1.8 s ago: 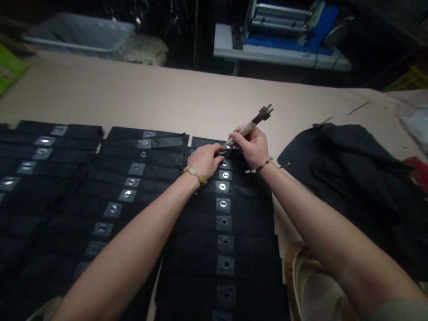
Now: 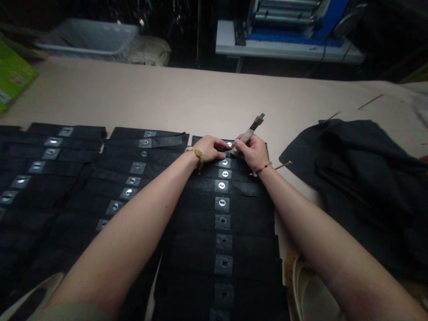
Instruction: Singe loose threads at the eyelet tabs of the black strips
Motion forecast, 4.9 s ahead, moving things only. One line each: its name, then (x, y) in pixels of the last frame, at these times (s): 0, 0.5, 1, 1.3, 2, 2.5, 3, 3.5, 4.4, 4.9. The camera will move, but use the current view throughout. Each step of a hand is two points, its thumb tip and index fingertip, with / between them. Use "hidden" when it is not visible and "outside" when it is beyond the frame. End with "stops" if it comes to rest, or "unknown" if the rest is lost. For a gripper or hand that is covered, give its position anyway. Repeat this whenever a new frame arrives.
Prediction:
pronged metal tool with tape-wrapped handle: (249, 133) (248, 133) (249, 133) (249, 133) (241, 132) (248, 142) (249, 141) (248, 140) (214, 135) (248, 112)
left hand: (225, 156)/(230, 147) (226, 154)/(228, 149) (226, 154)/(228, 150) (225, 154)/(227, 150) (225, 154)/(225, 147) (225, 153)/(227, 151) (226, 153)/(227, 151) (226, 154)/(227, 151) (217, 155)/(219, 145) (220, 156)/(219, 143)
right hand: (234, 140)/(236, 140) (234, 140)/(236, 140) (234, 141)/(236, 140) (234, 140)/(235, 140) (226, 144)/(228, 143) (230, 149)/(234, 147) (231, 147)/(234, 146) (230, 145)/(233, 145) (215, 147)/(211, 145) (225, 131)/(228, 131)

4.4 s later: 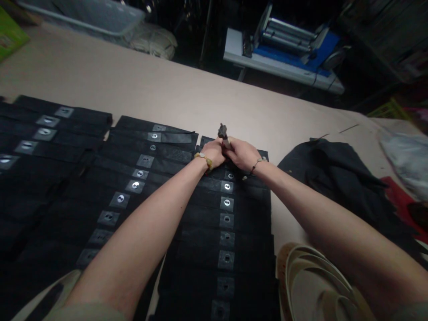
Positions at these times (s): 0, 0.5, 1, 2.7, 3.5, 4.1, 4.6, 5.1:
pronged metal tool with tape-wrapped handle: (225, 138) (263, 124) (260, 139) outside outside outside outside outside
left hand: (224, 158)/(227, 149) (227, 159)/(228, 147) (236, 149)/(234, 146) outside outside outside outside outside
right hand: (224, 150)/(220, 147) (239, 137)/(240, 137) (244, 139)/(244, 140) outside outside outside outside outside

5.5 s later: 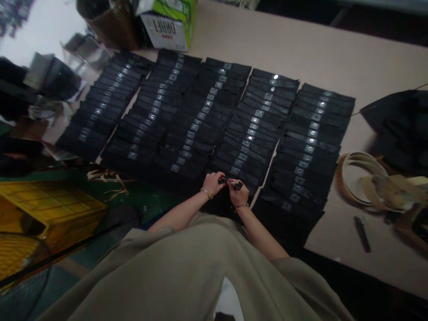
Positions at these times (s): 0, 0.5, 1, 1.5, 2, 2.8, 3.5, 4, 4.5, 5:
pronged metal tool with tape-wrapped handle: (235, 185) (240, 181) (245, 177) (249, 173) (246, 168) (240, 169) (240, 167) (247, 173) (251, 165) (241, 160)
left hand: (225, 184)/(223, 177) (235, 167)/(236, 166) (236, 169)/(236, 166) (234, 171)/(235, 168) (234, 170)/(234, 169) (231, 170)/(233, 169) (229, 170)/(232, 162) (230, 164)/(232, 162) (238, 163)/(238, 162) (234, 161)/(236, 158)

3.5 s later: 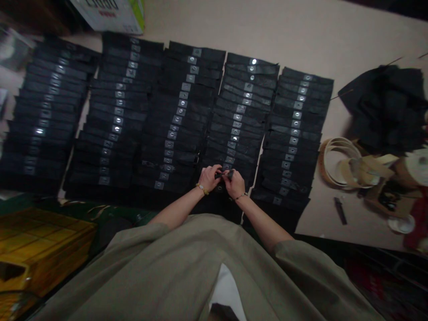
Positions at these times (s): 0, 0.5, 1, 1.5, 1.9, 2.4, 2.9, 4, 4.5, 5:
pronged metal tool with tape-wrapped handle: (229, 174) (238, 180) (241, 170) (230, 166) (226, 167) (248, 162) (245, 162) (226, 160) (239, 167) (246, 154)
left hand: (219, 178)/(221, 168) (219, 172)/(221, 169) (227, 168)/(227, 167) (223, 167)/(224, 163) (221, 169)/(223, 164) (231, 161)/(231, 159) (231, 161)/(231, 160) (226, 161)/(228, 153) (224, 156)/(228, 149) (231, 153)/(231, 152)
right hand: (225, 175)/(223, 175) (229, 174)/(227, 174) (231, 168)/(230, 168) (226, 166)/(225, 166) (225, 168)/(224, 167) (239, 159)/(239, 160) (235, 159)/(234, 160) (228, 160)/(227, 160) (232, 162)/(231, 162) (237, 153)/(236, 153)

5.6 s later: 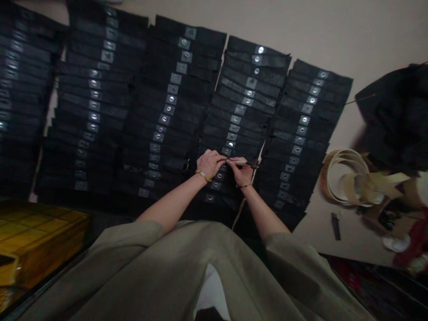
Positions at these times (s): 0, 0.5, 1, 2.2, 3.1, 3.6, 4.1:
pronged metal tool with tape-wrapped handle: (243, 163) (225, 155) (222, 157) (242, 162) (249, 157) (245, 156) (231, 151)
left hand: (225, 161)/(225, 159) (221, 161)/(221, 156) (219, 161)/(219, 155) (219, 163)/(220, 155) (226, 154)/(228, 150) (228, 152)/(228, 150) (224, 151)/(227, 145)
right hand: (230, 161)/(230, 160) (225, 158)/(225, 159) (221, 159)/(220, 159) (232, 161)/(232, 159) (236, 155)/(237, 154) (233, 152)/(235, 151) (229, 151)/(226, 150)

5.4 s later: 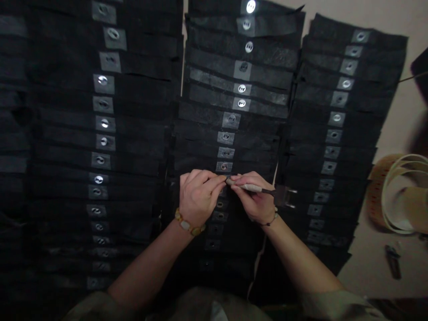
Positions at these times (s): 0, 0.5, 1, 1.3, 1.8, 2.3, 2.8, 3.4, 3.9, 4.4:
pronged metal tool with tape-wrapped handle: (261, 190) (242, 181) (249, 185) (263, 187) (261, 172) (259, 169) (216, 174) (280, 162) (260, 152) (232, 159)
left hand: (224, 182)/(225, 180) (218, 183)/(219, 167) (218, 184)/(219, 169) (216, 180)/(220, 172) (223, 168)/(226, 164) (222, 168)/(224, 162) (215, 167)/(217, 156) (220, 160)/(223, 155) (224, 153)/(226, 152) (217, 154)/(218, 144)
right hand: (232, 186)/(233, 185) (224, 182)/(221, 182) (224, 186)/(219, 186) (232, 182)/(230, 181) (232, 171)/(233, 169) (229, 168)/(228, 168) (220, 170)/(216, 172) (236, 161)/(235, 160) (231, 154)/(230, 153) (224, 154)/(220, 156)

